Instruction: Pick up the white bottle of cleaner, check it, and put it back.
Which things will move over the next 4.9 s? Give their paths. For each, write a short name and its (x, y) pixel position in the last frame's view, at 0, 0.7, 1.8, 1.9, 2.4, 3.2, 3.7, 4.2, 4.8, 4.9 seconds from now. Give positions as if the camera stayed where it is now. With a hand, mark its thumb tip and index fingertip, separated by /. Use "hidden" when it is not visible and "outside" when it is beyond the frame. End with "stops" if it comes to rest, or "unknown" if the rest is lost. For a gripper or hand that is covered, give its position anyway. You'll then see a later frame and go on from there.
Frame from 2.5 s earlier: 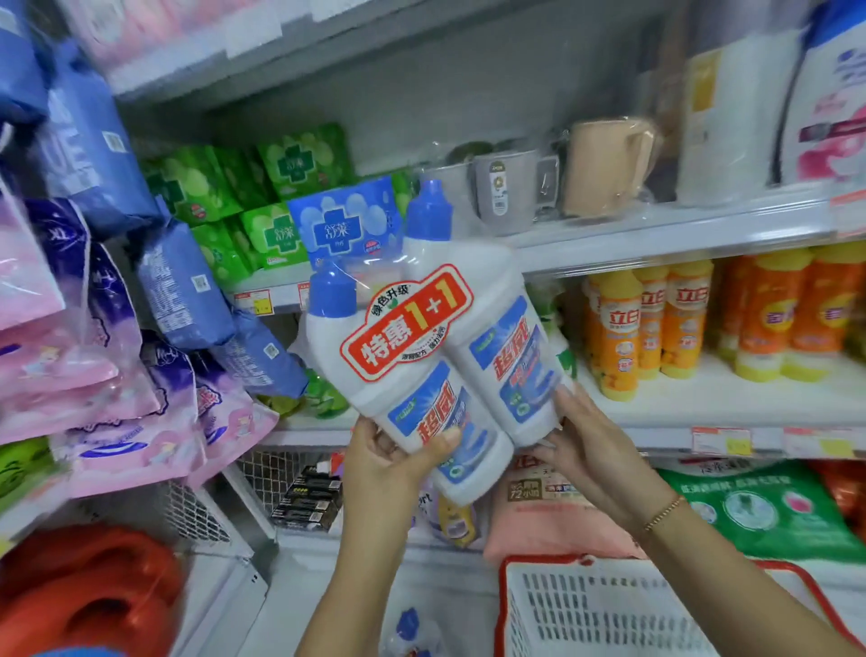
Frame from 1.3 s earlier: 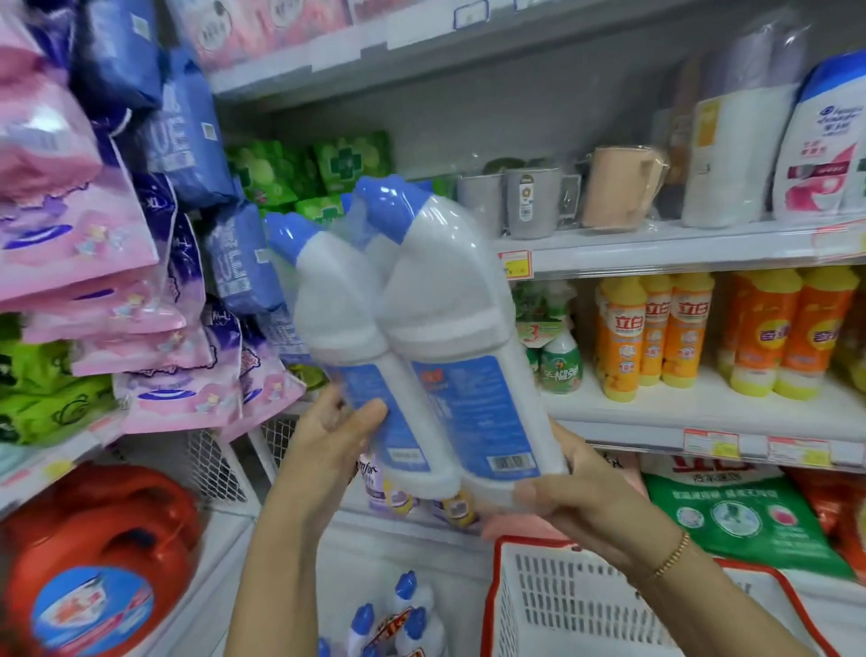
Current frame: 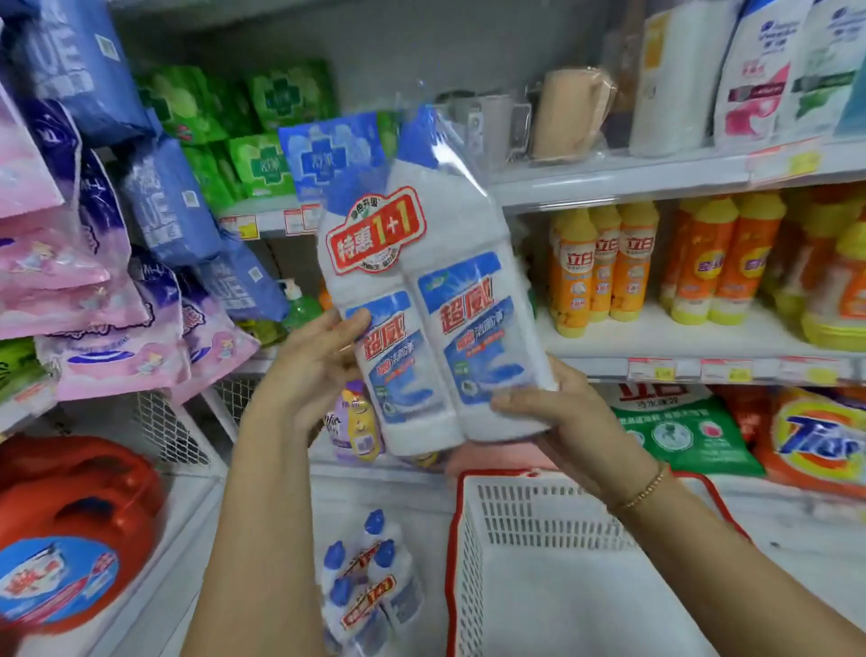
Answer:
white cleaner twin pack with blue caps: (426, 291) (423, 373) (407, 284) (409, 280) (408, 273) (430, 255) stops
white cleaner twin pack with blue caps: (357, 558) (357, 558) (357, 558) (357, 558) (357, 558) (357, 558) (357, 558) (365, 548) (357, 451) (351, 404)
left hand: (375, 320)/(385, 310) (381, 389)/(396, 382) (391, 313)/(377, 288) (395, 306)/(379, 283) (410, 326)/(387, 305) (418, 289)/(413, 285) (393, 312)/(386, 338) (349, 574)/(346, 559) (329, 447)/(327, 426) (326, 399)/(321, 372)
right hand: (488, 410)/(473, 366) (468, 312)/(449, 339) (487, 339)/(498, 349) (486, 341)/(499, 350) (483, 344)/(499, 347) (484, 346)/(500, 346) (480, 342)/(495, 341) (389, 532)/(393, 507) (378, 495)/(399, 439) (380, 458)/(397, 416)

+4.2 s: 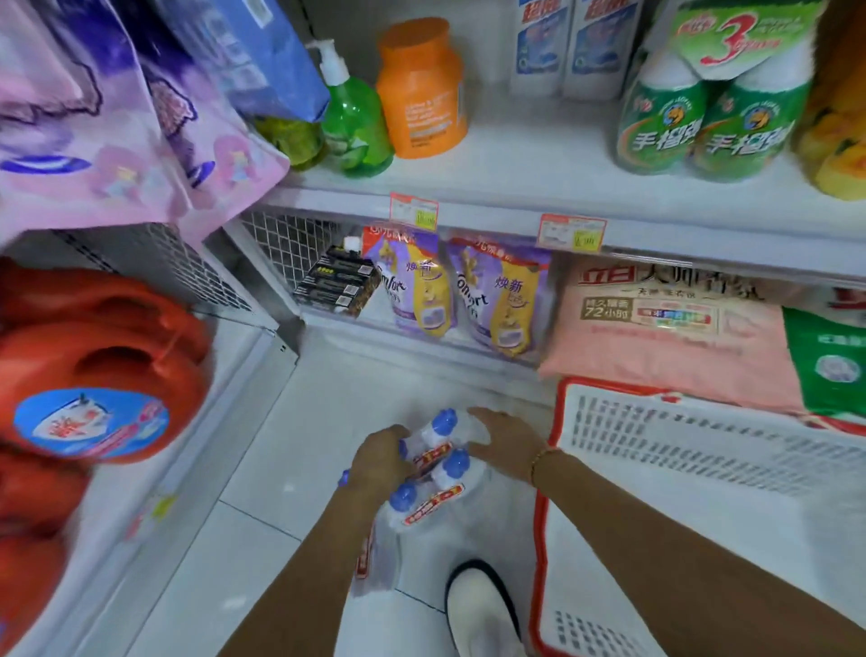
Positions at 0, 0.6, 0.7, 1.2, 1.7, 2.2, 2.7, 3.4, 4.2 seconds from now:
white cleaner twin pack with blue caps: (430, 442) (432, 349) (432, 288) (543, 53) (539, 61) (549, 51) (573, 18) (574, 8) (574, 8)
left hand: (412, 470)/(408, 449) (394, 348)/(392, 316) (395, 288)/(387, 232) (499, 16)/outside (549, 141)/(493, 64) (588, 153)/(477, 83) (634, 70)/(507, 44) (530, 153)/(512, 200) (421, 510)/(403, 489)
right hand: (464, 438)/(468, 403) (460, 411)/(492, 331) (470, 369)/(498, 303) (596, 120)/(627, 80) (588, 111)/(615, 94) (611, 107)/(624, 90) (662, 154)/(658, 149) (640, 173)/(653, 176) (462, 478)/(452, 463)

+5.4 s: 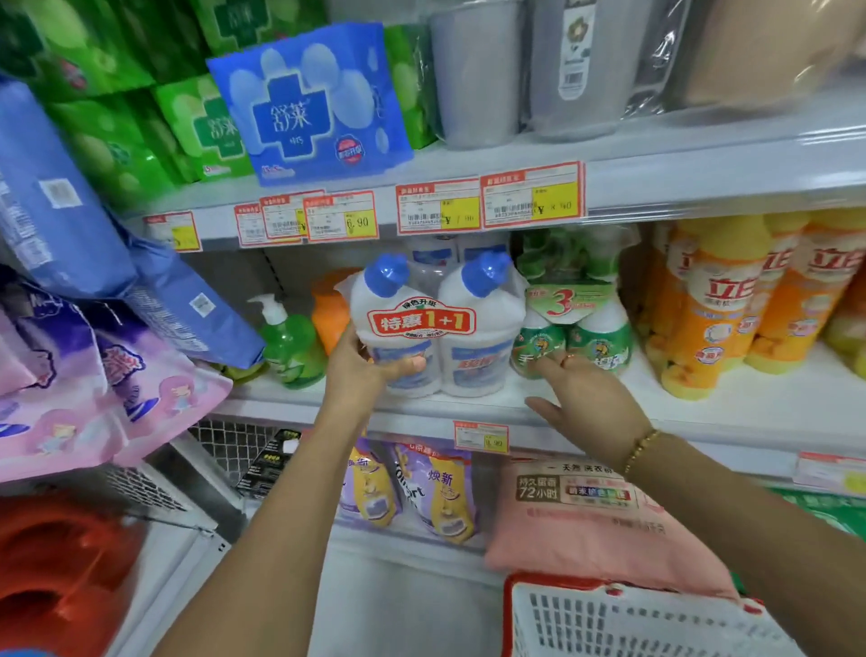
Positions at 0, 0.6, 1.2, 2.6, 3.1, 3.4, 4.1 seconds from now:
white cleaner twin pack with blue caps: (436, 328) (446, 282) (451, 273) (451, 281) (451, 281) (451, 281) hidden
white cleaner twin pack with blue caps: hidden hidden hidden outside outside (357, 449) (431, 296)
left hand: (422, 365)/(392, 326) (438, 316)/(425, 294) (448, 312)/(430, 295) outside outside/(137, 562) (362, 488)/(321, 426) (417, 322)/(404, 297)
right hand: (526, 398)/(525, 363) (495, 380)/(515, 403) (499, 383)/(513, 399) outside (349, 652)/(362, 556) (421, 487)/(441, 420) (487, 337)/(498, 298)

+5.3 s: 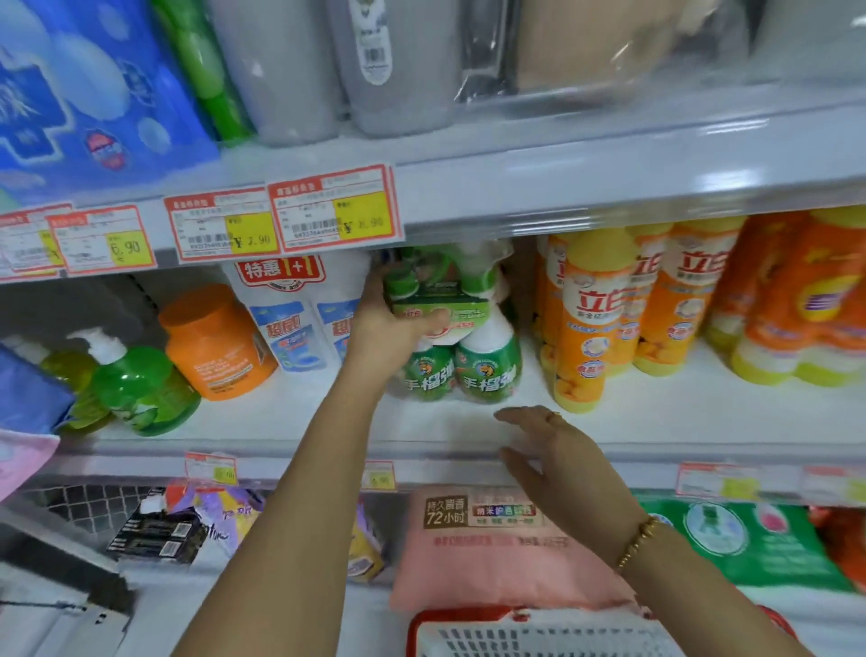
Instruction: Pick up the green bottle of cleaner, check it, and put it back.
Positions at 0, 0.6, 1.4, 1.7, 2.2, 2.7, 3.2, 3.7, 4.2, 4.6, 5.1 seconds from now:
green spray cleaner twin pack: (451, 325) (488, 377) (611, 566) (479, 536) (618, 545) outside outside outside (588, 636) (349, 399) (277, 359)
left hand: (454, 320)/(408, 264) (490, 432)/(474, 376) unknown
right hand: (503, 446)/(491, 415) (620, 519)/(618, 432) unknown

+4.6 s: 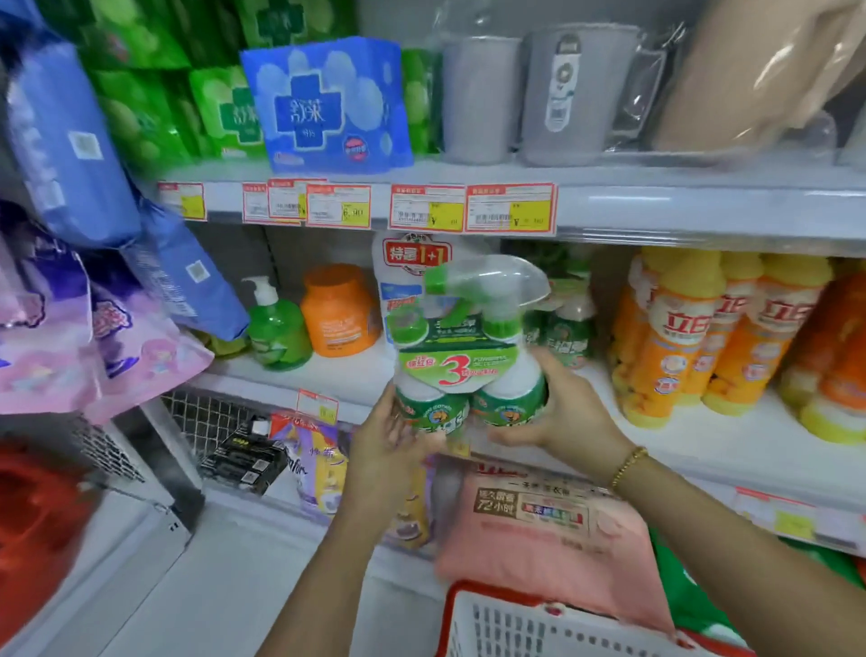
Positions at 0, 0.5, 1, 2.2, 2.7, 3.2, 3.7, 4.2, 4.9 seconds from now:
green spray cleaner twin pack: (467, 355) (397, 325) (347, 324) stops
green spray cleaner twin pack: (558, 318) (558, 318) (537, 298) (549, 394) (864, 627) (606, 518) (679, 483) (671, 547) (549, 549)
left hand: (437, 443)/(415, 380) (369, 411)/(367, 390) (461, 404)/(453, 397) (523, 450)/(495, 378) outside/(740, 649) (612, 542)/(563, 505) (628, 548)/(596, 469) (598, 544)/(569, 501) (531, 506)/(524, 511)
right hand: (482, 438)/(503, 359) (404, 386)/(428, 342) (509, 320)/(538, 311) (561, 453)/(594, 376) outside outside/(691, 486) (604, 609)/(738, 493) outside/(721, 538) (669, 593)/(645, 501)

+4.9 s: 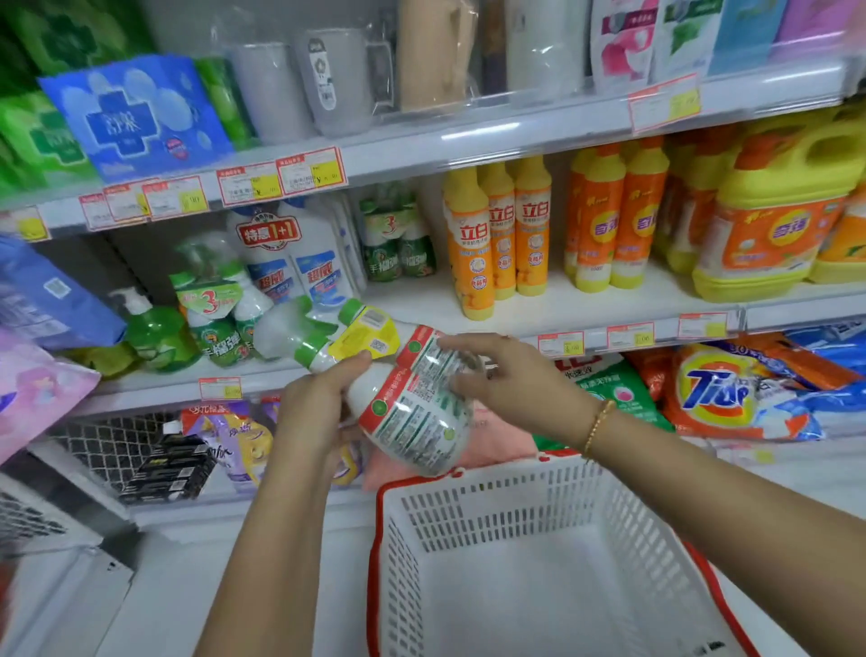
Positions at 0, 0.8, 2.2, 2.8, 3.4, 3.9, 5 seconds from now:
green spray cleaner twin pack: (386, 379) (356, 269) (315, 278) (310, 279) (315, 287) stops
green spray cleaner twin pack: (395, 234) (395, 234) (381, 233) (389, 256) (430, 301) (583, 304) (458, 290)
left hand: (367, 357)/(365, 362) (326, 350)/(315, 330) (346, 303)/(280, 291) (328, 298)/(287, 284) (418, 366)/(386, 283) (555, 394)/(529, 330) (430, 323)/(419, 319)
right hand: (449, 371)/(435, 332) (388, 325)/(376, 268) (387, 261)/(417, 243) (399, 296)/(433, 264) (458, 365)/(466, 285) (594, 396)/(559, 285) (520, 342)/(494, 274)

